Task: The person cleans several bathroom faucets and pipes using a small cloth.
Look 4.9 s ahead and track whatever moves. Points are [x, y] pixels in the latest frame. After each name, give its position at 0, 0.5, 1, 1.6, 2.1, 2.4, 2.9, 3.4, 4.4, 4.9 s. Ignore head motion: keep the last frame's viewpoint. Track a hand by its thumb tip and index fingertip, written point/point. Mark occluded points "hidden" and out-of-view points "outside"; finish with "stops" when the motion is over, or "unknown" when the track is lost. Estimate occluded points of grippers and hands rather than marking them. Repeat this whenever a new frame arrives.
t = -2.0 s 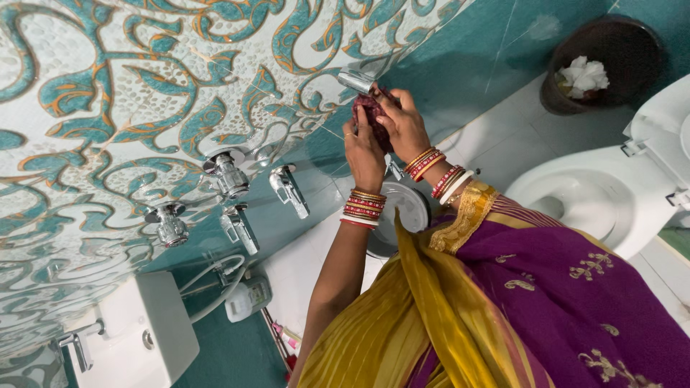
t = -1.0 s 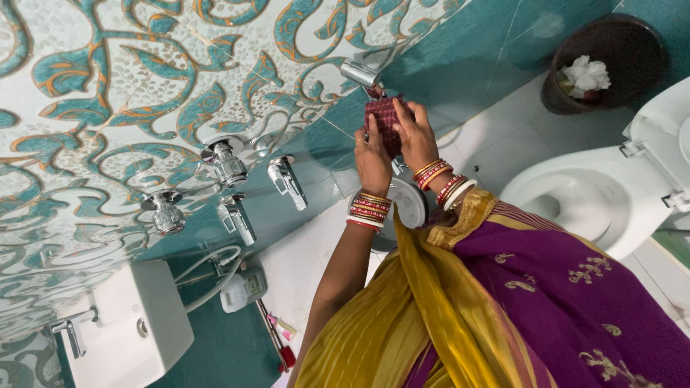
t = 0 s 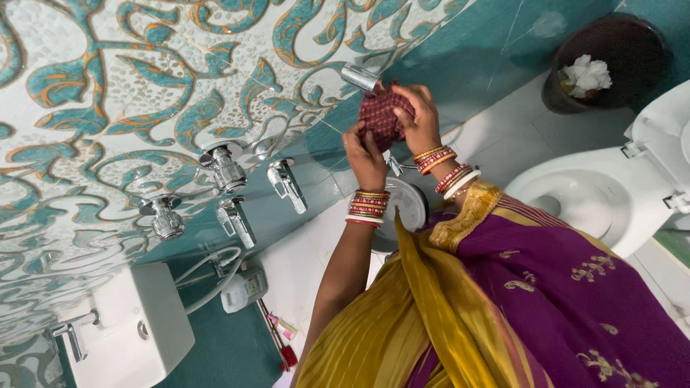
maroon checkered cloth: [384, 115] [379, 117] [380, 119] [393, 130] [377, 116] [375, 113] [387, 111] [393, 120] [488, 198] [434, 267]
left hand: [367, 133]/[364, 123] [372, 127]/[362, 104] [375, 130]/[366, 107] [378, 150]/[368, 123] [372, 125]/[364, 104] [368, 125]/[359, 99] [379, 126]/[371, 97] [384, 135]/[378, 107] [471, 214]/[464, 188] [428, 289]/[410, 265]
right hand: [395, 111]/[394, 91] [388, 110]/[379, 86] [390, 106]/[381, 81] [408, 124]/[408, 106] [386, 110]/[385, 92] [385, 107]/[382, 90] [395, 106]/[392, 89] [402, 110]/[398, 91] [485, 182]/[473, 161] [427, 261]/[415, 241]

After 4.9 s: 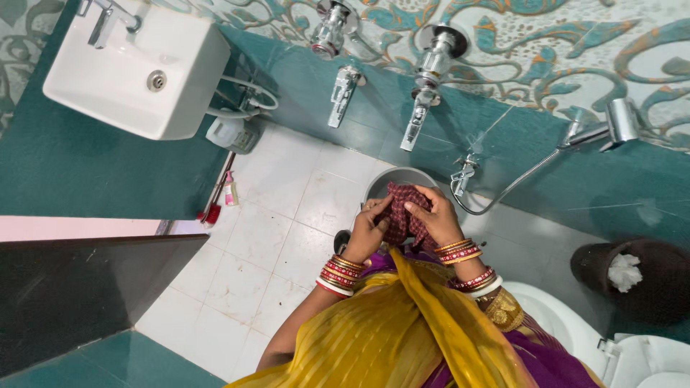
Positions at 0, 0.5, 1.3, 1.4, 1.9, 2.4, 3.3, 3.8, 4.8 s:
maroon checkered cloth: [405, 213] [352, 205] [317, 169] [319, 159] [335, 92] [320, 108] [321, 110] [314, 115] [315, 122]
left hand: [385, 223]/[393, 196] [330, 211]/[339, 185] [293, 172]/[302, 155] [296, 162]/[305, 143] [323, 93]/[333, 72] [299, 122]/[315, 97] [308, 116]/[323, 86] [301, 128]/[312, 95] [299, 131]/[313, 100]
right hand: [407, 204]/[413, 186] [353, 195]/[357, 189] [329, 156]/[341, 141] [333, 148]/[345, 133] [346, 78]/[350, 70] [328, 114]/[330, 95] [328, 115]/[326, 95] [322, 130]/[327, 98] [326, 127]/[331, 106]

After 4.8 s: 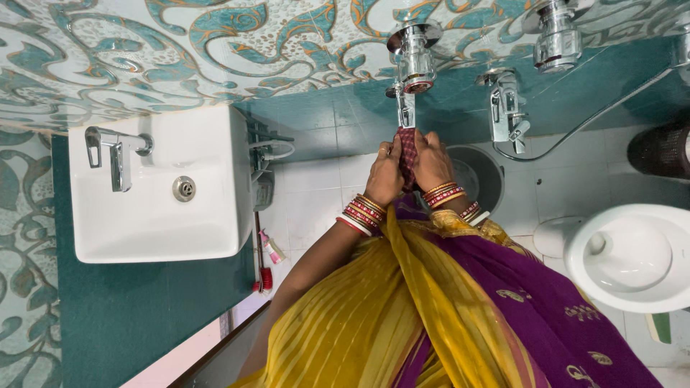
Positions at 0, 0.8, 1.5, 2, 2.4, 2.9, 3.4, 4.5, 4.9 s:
maroon checkered cloth: [406, 155] [406, 159] [395, 123] [407, 153] [486, 148] [498, 118] [495, 149] [505, 114] [481, 114]
left hand: [395, 172]/[395, 135] [393, 174]/[399, 140] [381, 139]/[383, 102] [390, 176]/[397, 140] [454, 167]/[476, 132] [473, 138]/[493, 100] [468, 164]/[491, 137] [473, 133]/[503, 95] [441, 145]/[473, 99]
right hand: [420, 155]/[416, 131] [416, 164]/[412, 137] [407, 122]/[398, 92] [416, 158]/[407, 130] [500, 157]/[502, 124] [514, 113]/[509, 88] [508, 151]/[509, 122] [520, 119]/[518, 90] [500, 132]/[496, 86]

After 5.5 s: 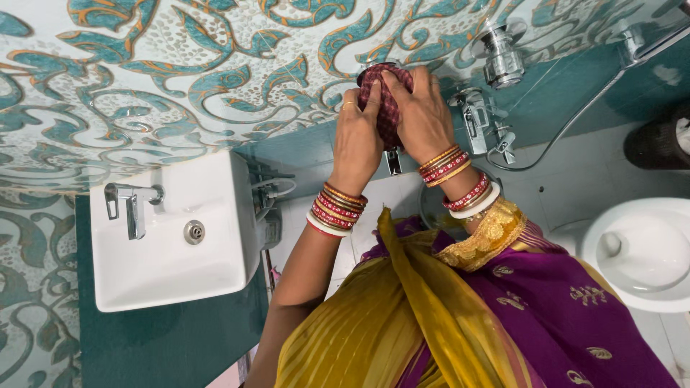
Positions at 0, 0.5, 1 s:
maroon checkered cloth: [386, 101] [395, 119] [378, 106]
left hand: [368, 126]/[375, 83] [384, 144]/[384, 103] [365, 126]/[366, 83]
right hand: [406, 110]/[386, 71] [409, 135]/[404, 87] [398, 110]/[379, 74]

